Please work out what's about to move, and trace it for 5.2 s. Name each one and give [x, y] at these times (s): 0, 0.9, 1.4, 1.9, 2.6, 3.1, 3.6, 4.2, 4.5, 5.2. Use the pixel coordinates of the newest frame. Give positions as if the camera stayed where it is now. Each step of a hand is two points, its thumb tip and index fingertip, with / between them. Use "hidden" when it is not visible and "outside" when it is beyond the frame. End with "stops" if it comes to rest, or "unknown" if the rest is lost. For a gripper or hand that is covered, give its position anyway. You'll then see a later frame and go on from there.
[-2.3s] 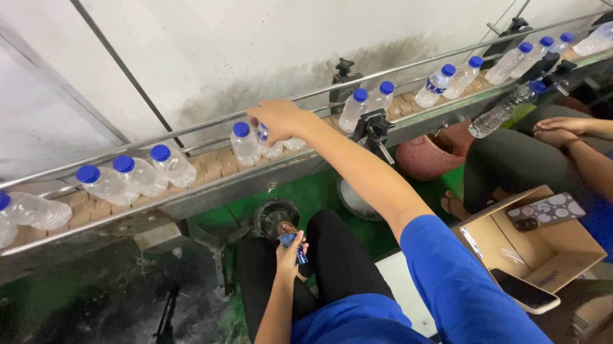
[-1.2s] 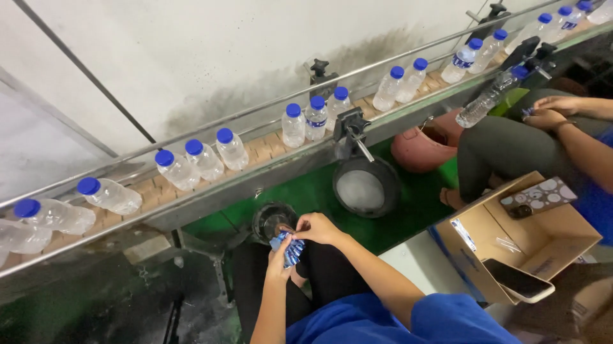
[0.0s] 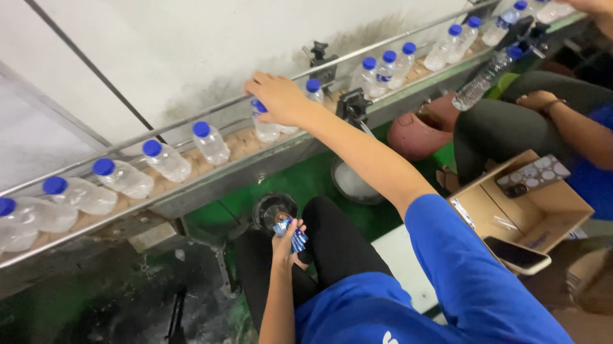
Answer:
blue label sleeve: [257, 109] [333, 85] [385, 69] [385, 69] [385, 69] [385, 69] [385, 69] [385, 69] hidden hidden
blue label sleeve: hidden hidden [300, 215] [264, 105] [344, 80] [403, 61] stops
blue label sleeve: hidden hidden hidden hidden hidden hidden [305, 208] [234, 107] [246, 125] [379, 79]
right hand: [260, 120]/[249, 95] [288, 119]/[292, 101] [297, 222]/[302, 217] [229, 137]/[236, 129] [268, 121]/[245, 99] [283, 168]/[281, 169] [290, 220]/[293, 216] [207, 127]/[211, 119] [237, 136]/[220, 126] [289, 217]/[291, 212]

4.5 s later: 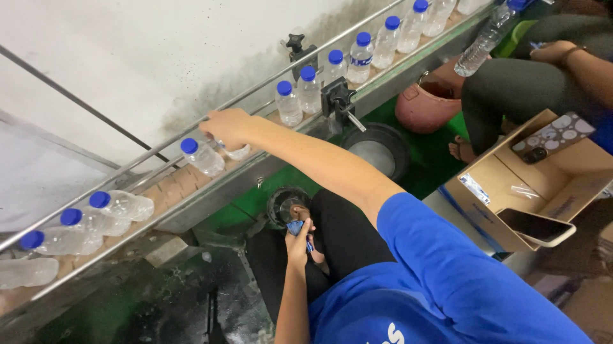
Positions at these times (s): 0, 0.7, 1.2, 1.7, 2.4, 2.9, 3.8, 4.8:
stack of blue label sleeves: [299, 231] [299, 236] [300, 237] [296, 234] [301, 233] [320, 254] [288, 236] [236, 173]
blue label sleeve: [222, 144] [336, 86] stops
blue label sleeve: hidden hidden hidden hidden [259, 131] [300, 105] [378, 54] [378, 54]
clear bottle with blue cap: [24, 272] [24, 272] [24, 272] [24, 272] [24, 272] [24, 272] [261, 128] [366, 59]
clear bottle with blue cap: hidden hidden hidden [70, 243] [70, 243] [70, 243] [70, 243] [236, 147]
left hand: [310, 218]/[305, 223] [301, 222]/[303, 226] [306, 224]/[300, 222] [302, 218]/[301, 223] [299, 214]/[305, 221] [336, 271]/[329, 262] [307, 243]/[302, 242] [263, 174]/[232, 158]
right hand: [230, 146]/[212, 138] [296, 217]/[298, 211] [293, 219]/[296, 224] [295, 223]/[294, 220] [238, 149]/[239, 140] [255, 128]/[244, 108] [254, 123]/[244, 106] [240, 141]/[255, 132]

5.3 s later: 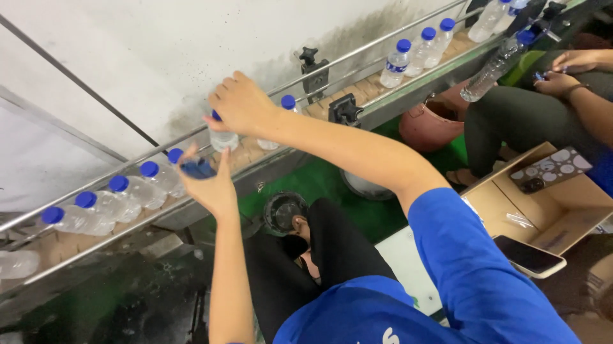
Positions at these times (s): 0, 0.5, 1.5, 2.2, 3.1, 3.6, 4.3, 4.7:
stack of blue label sleeves: [198, 169] [243, 186] [287, 227] [295, 241] [291, 236] [288, 237] [294, 238] [294, 239]
blue label sleeve: hidden hidden [266, 123] [269, 105] [317, 89] stops
blue label sleeve: hidden hidden hidden hidden hidden [291, 221] [221, 121] [302, 111]
clear bottle with blue cap: [222, 132] [255, 139] [367, 76] [367, 76] [367, 76] [367, 76] [367, 76] hidden
left hand: [227, 148]/[191, 150] [247, 170]/[240, 172] [289, 211]/[290, 213] [301, 225]/[303, 228] [302, 226]/[295, 224] [294, 223]/[292, 224] [302, 224]/[304, 229] [302, 224]/[304, 231]
right hand: [206, 120]/[220, 106] [239, 135]/[240, 111] [223, 139]/[223, 134] [273, 118]/[263, 95] [298, 220]/[295, 215] [296, 223]/[292, 218] [228, 131]/[215, 113] [261, 123]/[241, 105]

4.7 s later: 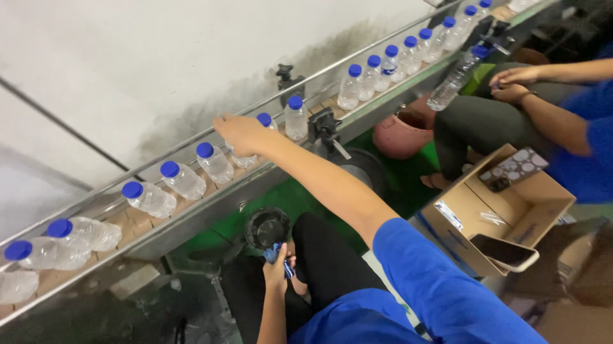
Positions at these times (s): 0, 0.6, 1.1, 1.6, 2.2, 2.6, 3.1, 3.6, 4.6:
blue label sleeve: [285, 132] [402, 114] stops
blue label sleeve: hidden hidden hidden hidden hidden hidden [256, 280] [155, 221] [264, 157]
left hand: [286, 244]/[289, 251] [280, 247]/[282, 255] [276, 248]/[279, 258] [277, 254]/[279, 255] [291, 245]/[286, 244] [290, 239]/[287, 243] [278, 244]/[283, 249] [278, 243]/[284, 248] [285, 249]/[282, 245]
right hand: [239, 144]/[217, 126] [261, 210]/[256, 198] [278, 255]/[276, 248] [285, 257]/[280, 249] [299, 248]/[292, 240] [290, 233]/[290, 241] [280, 237]/[281, 238] [208, 165]/[210, 155] [279, 142]/[258, 127]

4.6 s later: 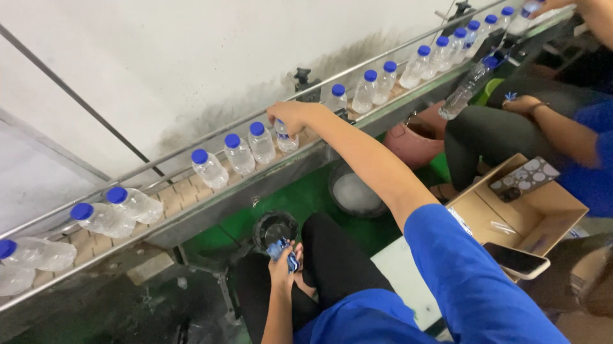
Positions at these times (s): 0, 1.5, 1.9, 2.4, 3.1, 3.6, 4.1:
stack of blue label sleeves: [284, 254] [291, 258] [290, 256] [272, 236] [239, 227] [245, 229] [253, 221]
blue label sleeve: [284, 133] [380, 66] stops
blue label sleeve: hidden [209, 144] [241, 146] [434, 70] stops
blue label sleeve: hidden hidden hidden [273, 214] [187, 154] [224, 152] [260, 148]
left hand: [291, 245]/[289, 242] [301, 244]/[301, 248] [300, 246]/[300, 243] [277, 220]/[277, 226] [232, 211]/[237, 215] [235, 212]/[244, 216] [257, 210]/[255, 209]
right hand: [292, 140]/[273, 125] [229, 154]/[222, 145] [258, 157]/[244, 145] [284, 225]/[283, 213] [201, 161]/[205, 156] [239, 163]/[223, 149] [276, 155]/[250, 137]

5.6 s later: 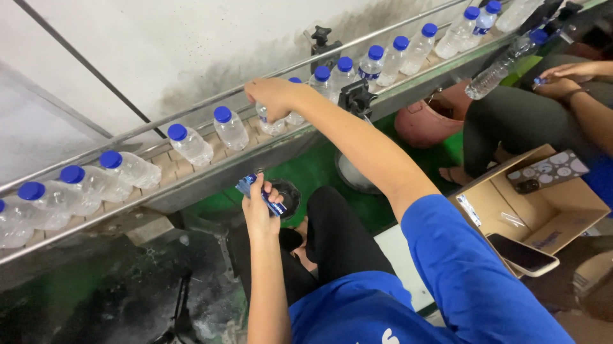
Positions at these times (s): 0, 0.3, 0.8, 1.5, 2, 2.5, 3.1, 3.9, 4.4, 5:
stack of blue label sleeves: [261, 193] [263, 191] [274, 195] [255, 187] [253, 192] [257, 192] [262, 189] [270, 190] [276, 187] [266, 191]
blue label sleeve: [264, 117] [287, 107] [379, 75] [379, 75] [379, 75] [379, 75] [379, 75] hidden hidden hidden
blue label sleeve: hidden hidden hidden [267, 164] [243, 103] [273, 102] [303, 95] [385, 76] stops
blue label sleeve: hidden hidden hidden hidden hidden hidden hidden [258, 98] [296, 102] [336, 89]
left hand: [261, 175]/[263, 177] [264, 173]/[265, 178] [271, 166]/[276, 173] [259, 168]/[255, 170] [247, 174]/[259, 176] [251, 174]/[260, 174] [270, 177]/[267, 172] [263, 173]/[274, 175] [287, 178]/[282, 170] [269, 172]/[271, 177]
right hand: [273, 125]/[255, 105] [294, 111]/[276, 95] [298, 223]/[242, 168] [270, 171]/[269, 157] [245, 108]/[252, 106] [281, 110]/[270, 83] [284, 130]/[273, 101] [260, 105]/[257, 88] [301, 112]/[288, 87] [280, 172]/[275, 166]

